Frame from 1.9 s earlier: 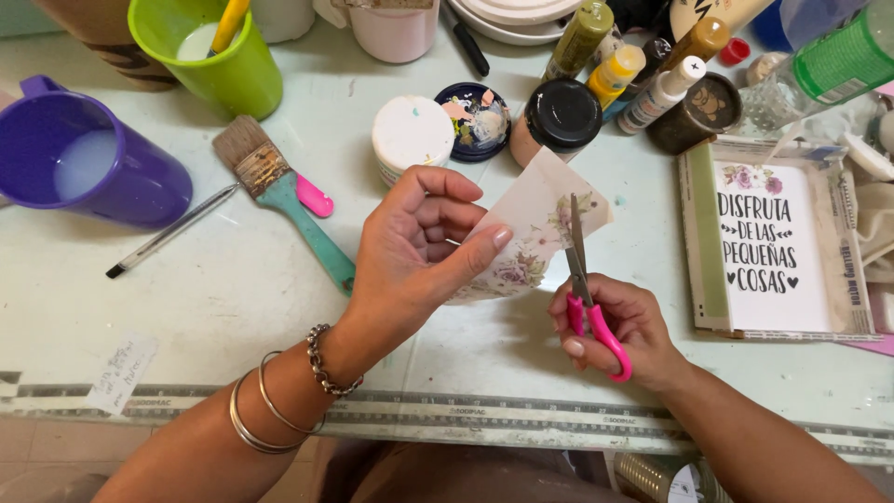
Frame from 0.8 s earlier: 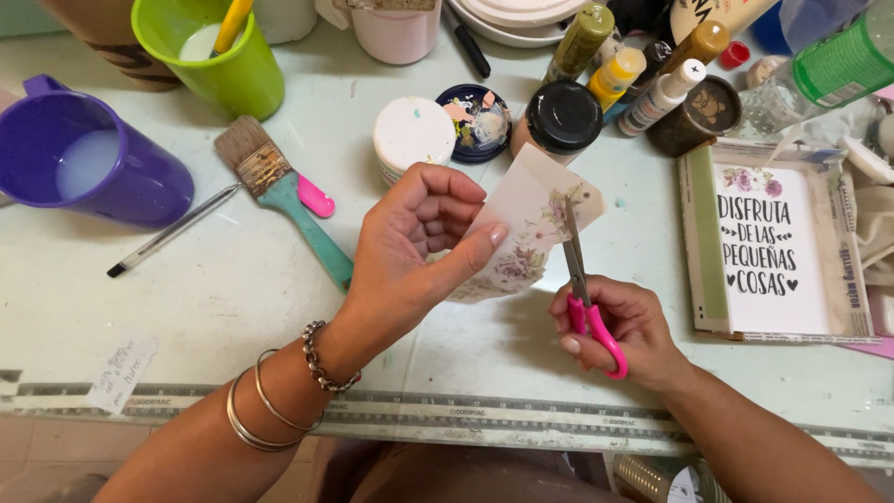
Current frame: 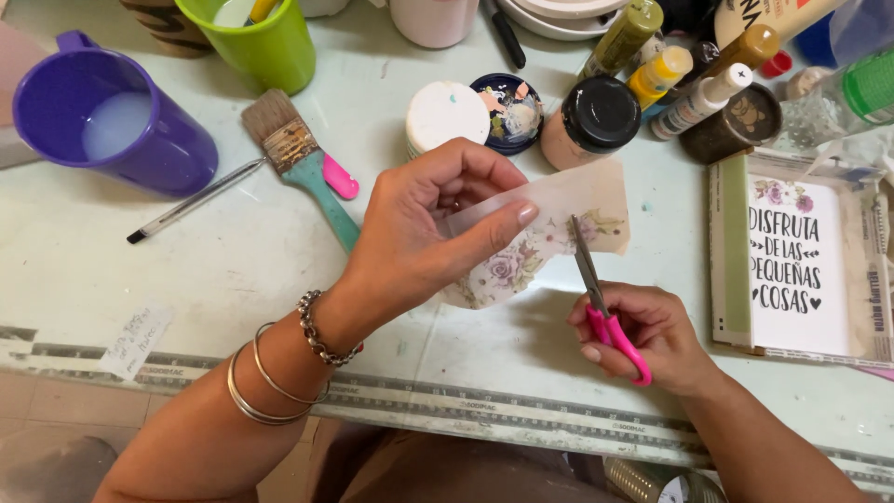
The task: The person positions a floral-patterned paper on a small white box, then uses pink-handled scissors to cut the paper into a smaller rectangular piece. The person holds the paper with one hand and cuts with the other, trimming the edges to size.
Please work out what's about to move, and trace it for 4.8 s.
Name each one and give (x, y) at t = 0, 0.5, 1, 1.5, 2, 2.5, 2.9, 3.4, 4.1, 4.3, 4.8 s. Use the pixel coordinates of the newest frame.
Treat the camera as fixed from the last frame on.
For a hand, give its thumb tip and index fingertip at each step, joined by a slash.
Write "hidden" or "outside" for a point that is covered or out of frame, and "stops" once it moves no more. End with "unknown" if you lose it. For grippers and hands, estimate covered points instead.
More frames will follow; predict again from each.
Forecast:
floral-patterned paper strip: (542, 233) (548, 240) (547, 242) (540, 245) (538, 249) (539, 249) (542, 246) (560, 252) (572, 251) (567, 270) (574, 277)
left hand: (530, 210)/(520, 195) (534, 221)/(525, 202) (533, 222)/(525, 202) (537, 223)/(522, 197) (536, 220)/(520, 198) (536, 222)/(520, 200) (537, 226)/(522, 200) (546, 241)/(535, 211) (553, 253)/(540, 223) (558, 259)/(543, 228) (559, 272)/(543, 238)
right hand: (580, 354)/(574, 325) (582, 358)/(576, 326) (583, 359)/(574, 327) (583, 359)/(574, 327) (582, 361)/(574, 330) (581, 363)/(572, 333) (583, 360)/(574, 327) (592, 362)/(579, 325) (591, 357)/(579, 320) (591, 354)/(582, 318) (589, 349)/(601, 335)

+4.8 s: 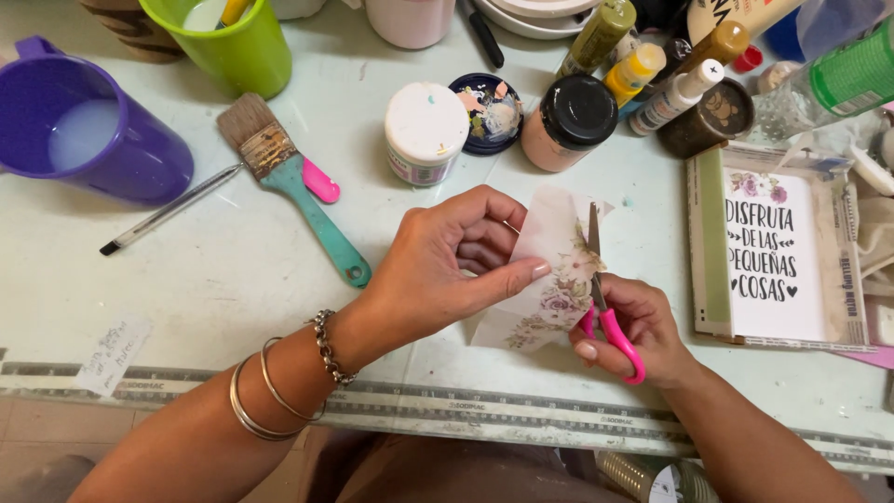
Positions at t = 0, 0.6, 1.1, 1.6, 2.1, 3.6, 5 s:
floral-patterned paper strip: (556, 277) (555, 276) (557, 276) (554, 273) (550, 274) (557, 274) (553, 250)
left hand: (541, 272)/(524, 238) (542, 271)/(522, 240) (546, 275)/(526, 243) (539, 265)/(525, 235) (539, 267)/(527, 233) (545, 277)/(532, 243) (533, 255)/(522, 221)
right hand: (575, 347)/(586, 332) (576, 345)/(592, 334) (577, 345)/(584, 329) (581, 354)/(575, 328) (583, 354)/(570, 317) (575, 344)/(588, 333) (581, 354)/(567, 317)

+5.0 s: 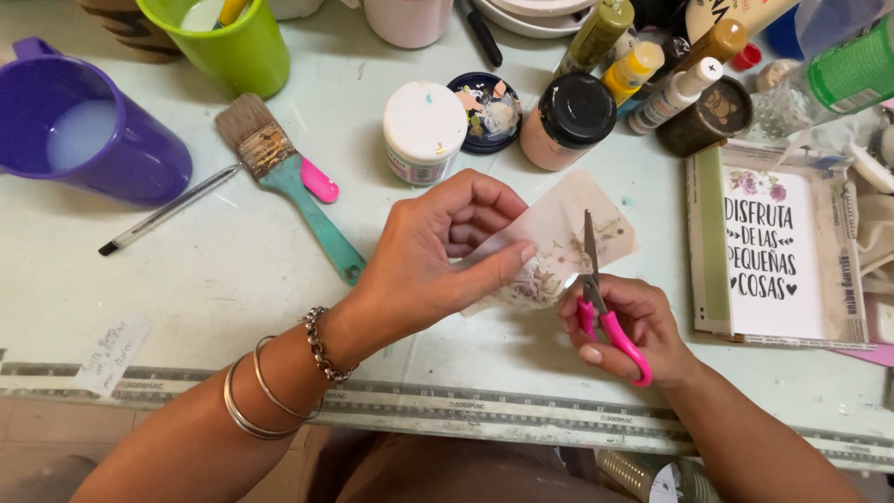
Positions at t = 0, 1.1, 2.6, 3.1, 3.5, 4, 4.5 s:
floral-patterned paper strip: (552, 249) (552, 256) (538, 279) (535, 280) (549, 264) stops
pink-handled scissors: (594, 296) (599, 303) (588, 316) (587, 317) (593, 310) stops
right hand: (580, 352)/(566, 316) (587, 360)/(567, 322) (582, 369)/(568, 322) (577, 366)/(564, 336) (583, 362)/(569, 324) stops

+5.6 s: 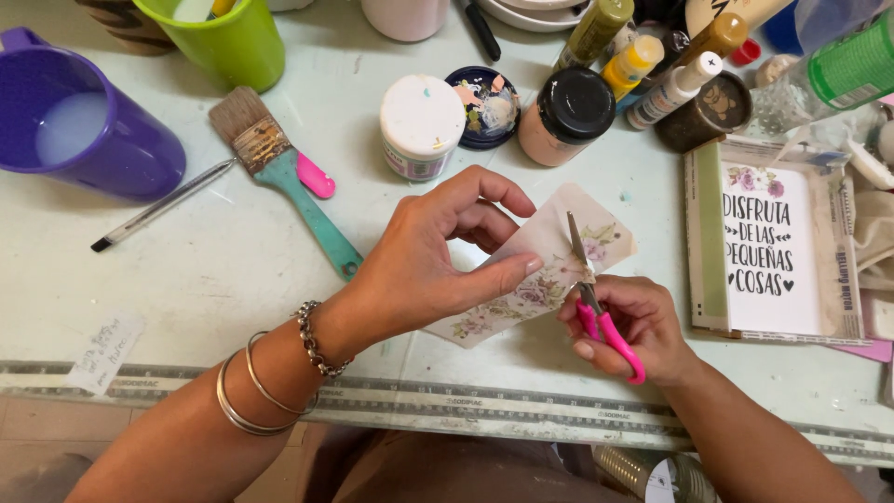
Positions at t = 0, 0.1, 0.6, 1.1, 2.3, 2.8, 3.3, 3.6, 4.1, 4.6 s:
floral-patterned paper strip: (545, 268) (545, 263) (546, 257) (548, 265) (541, 254) (492, 249) (532, 317) (548, 296) (668, 307) (555, 209)
pink-handled scissors: (591, 298) (590, 298) (594, 305) (592, 304) (583, 300) (592, 272) (616, 268) (690, 245) (786, 243) (673, 243)
left hand: (535, 266)/(525, 217) (532, 262)/(523, 217) (531, 260)/(521, 212) (534, 266)/(524, 221) (529, 259)/(520, 214) (505, 208)/(492, 178) (547, 336)/(569, 277) (535, 305)/(549, 230) (600, 324)/(591, 322) (547, 254)/(545, 181)
right hand: (574, 347)/(566, 315) (574, 348)/(566, 318) (581, 360)/(567, 326) (579, 357)/(566, 320) (563, 343)/(562, 325) (589, 317)/(574, 300) (570, 347)/(585, 296) (612, 288)/(649, 263) (664, 251)/(720, 245) (594, 264)/(628, 245)

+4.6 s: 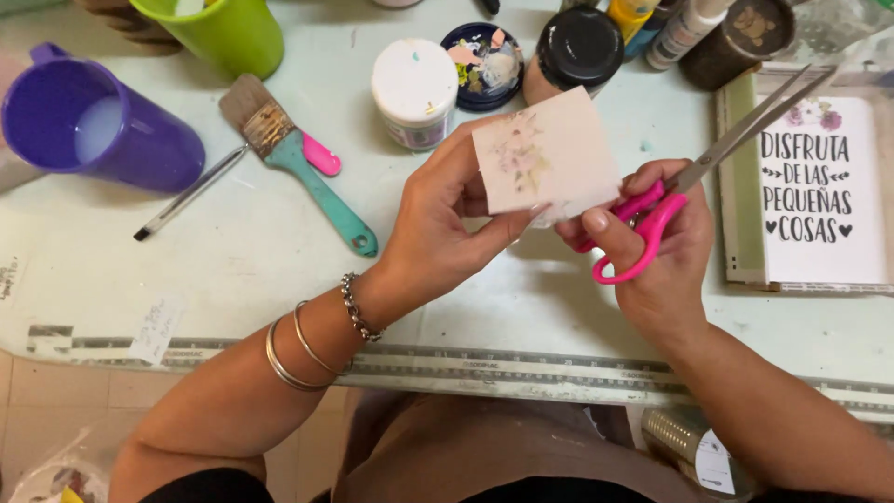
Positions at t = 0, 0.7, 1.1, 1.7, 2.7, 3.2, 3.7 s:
floral-patterned paper strip: (545, 161) (482, 82) (515, 97) (517, 141) stops
pink-handled scissors: (677, 186) (559, 267) (562, 272) (561, 270) (559, 275) (560, 269) (566, 264)
left hand: (535, 208)/(527, 130) (508, 202)/(470, 62) (500, 222)/(508, 89) (507, 229)/(498, 99) (503, 230)/(499, 117) (504, 231)/(503, 108) (508, 226)/(491, 117)
right hand: (592, 216)/(631, 193) (529, 335)/(510, 264) (542, 339)/(514, 278) (543, 336)/(514, 279) (541, 341)/(508, 285) (546, 336)/(517, 266) (540, 324)/(525, 288)

